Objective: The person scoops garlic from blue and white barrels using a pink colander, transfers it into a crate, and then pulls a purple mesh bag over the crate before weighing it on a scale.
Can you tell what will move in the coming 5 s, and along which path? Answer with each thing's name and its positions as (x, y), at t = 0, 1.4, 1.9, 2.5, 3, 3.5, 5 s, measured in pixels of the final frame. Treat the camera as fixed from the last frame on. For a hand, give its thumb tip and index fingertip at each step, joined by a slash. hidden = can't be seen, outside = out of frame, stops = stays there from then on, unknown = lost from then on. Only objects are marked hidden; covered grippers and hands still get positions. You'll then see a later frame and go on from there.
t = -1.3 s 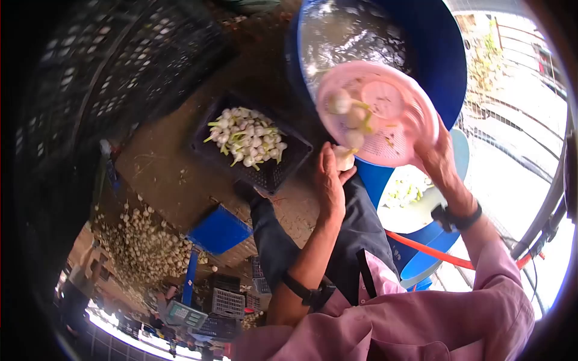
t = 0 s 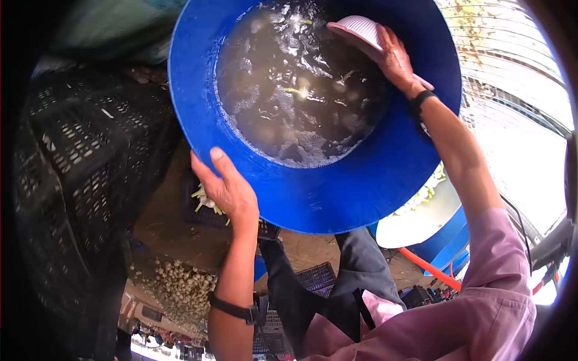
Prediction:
pink plastic colander: (361, 36) (298, 162) (302, 224) (206, 265) (373, 24) hidden (275, 142)
scoop of garlic bulbs: hidden (291, 176) (271, 233) hidden hidden hidden hidden
left hand: (214, 150)/(199, 143) (213, 153)/(198, 141) (224, 259)/(237, 224) (181, 298)/(182, 283) (216, 160)/(199, 147) (222, 155)/(201, 149) (221, 157)/(202, 147)
right hand: (384, 50)/(381, 25) (338, 161)/(317, 135) (362, 259)/(346, 210) (246, 284)/(231, 274) (404, 45)/(401, 15) (319, 35)/(318, 16) (310, 143)/(294, 116)

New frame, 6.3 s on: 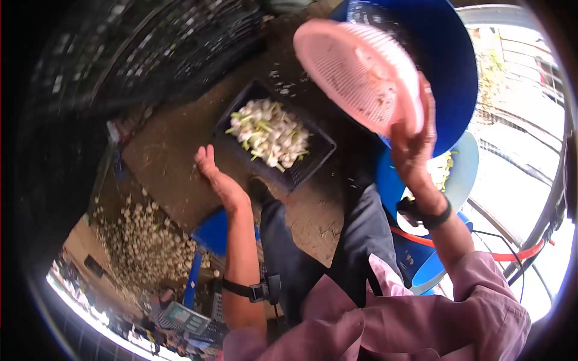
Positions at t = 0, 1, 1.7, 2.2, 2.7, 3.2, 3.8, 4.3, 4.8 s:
pink plastic colander: (359, 77) hidden (381, 92) (340, 78) (373, 81) (412, 89) (386, 60) (418, 76) (382, 96)
scoop of garlic bulbs: hidden hidden hidden (335, 85) (361, 82) (385, 88) hidden hidden hidden
left hand: (201, 160)/(199, 149) (358, 49)/(337, 46) (362, 48)/(341, 45) (363, 49)/(342, 45) (365, 47)/(347, 41) (247, 112)/(255, 102) (225, 136)/(215, 131) (366, 54)/(343, 48) (365, 58)/(341, 49)
right hand: (400, 110)/(418, 77) (404, 62)/(400, 46) (383, 106)/(381, 98) (357, 84)/(356, 71) (395, 94)/(388, 74) (450, 125)/(438, 94) (427, 104)/(441, 70) (433, 86)/(430, 70) (400, 99)/(390, 82)

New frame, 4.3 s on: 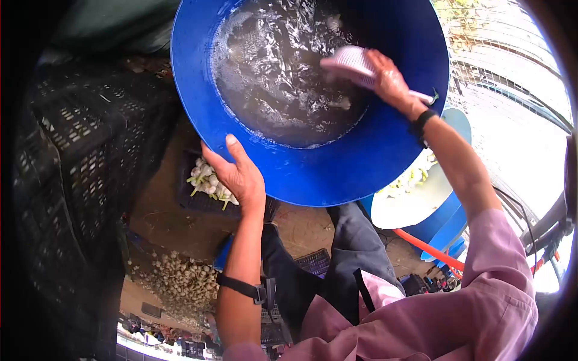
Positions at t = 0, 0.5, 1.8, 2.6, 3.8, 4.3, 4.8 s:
pink plastic colander: (352, 67) (305, 127) (286, 114) (324, 129) (308, 219) (365, 217) (414, 211)
left hand: (230, 136)/(209, 133) (236, 134)/(208, 135) (237, 133)/(214, 134) (216, 230)/(215, 211) (243, 179)/(231, 163) (270, 188)/(251, 176) (215, 190)/(218, 182)
right hand: (379, 72)/(369, 51) (331, 118)/(313, 97) (309, 115)/(295, 98) (379, 149)/(375, 127) (325, 239)/(338, 220) (373, 246)/(384, 237) (422, 222)/(433, 213)

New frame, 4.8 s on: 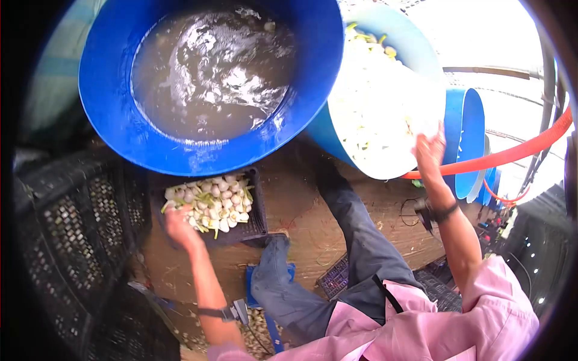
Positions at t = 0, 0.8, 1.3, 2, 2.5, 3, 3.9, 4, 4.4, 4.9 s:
pink plastic colander: (402, 126) (340, 115) (342, 89) (366, 105) (368, 161) (251, 205) (384, 123) (372, 122) (347, 111) (337, 100)
heaped scoop of garlic bulbs: hidden (330, 94) (348, 63) (374, 75) (359, 168) (180, 239) hidden hidden hidden hidden
heaped scoop of garlic bulbs: hidden hidden hidden hidden hidden hidden hidden hidden (327, 103) (333, 81)
left hand: (170, 207)/(175, 201) (150, 135)/(143, 143) (164, 132)/(155, 142) (160, 127)/(148, 136) (124, 237)/(127, 222) (187, 314)/(188, 304) (155, 141)/(151, 144) (157, 138)/(154, 142) (162, 141)/(156, 147) (162, 144)/(155, 147)
right hand: (419, 132)/(426, 115) (346, 111)/(346, 110) (358, 93)/(356, 90) (384, 109)/(380, 102) (396, 167)/(385, 152) (259, 208)/(269, 188) (391, 134)/(400, 123) (375, 127)/(380, 119) (347, 108)/(343, 104) (344, 97)/(340, 91)

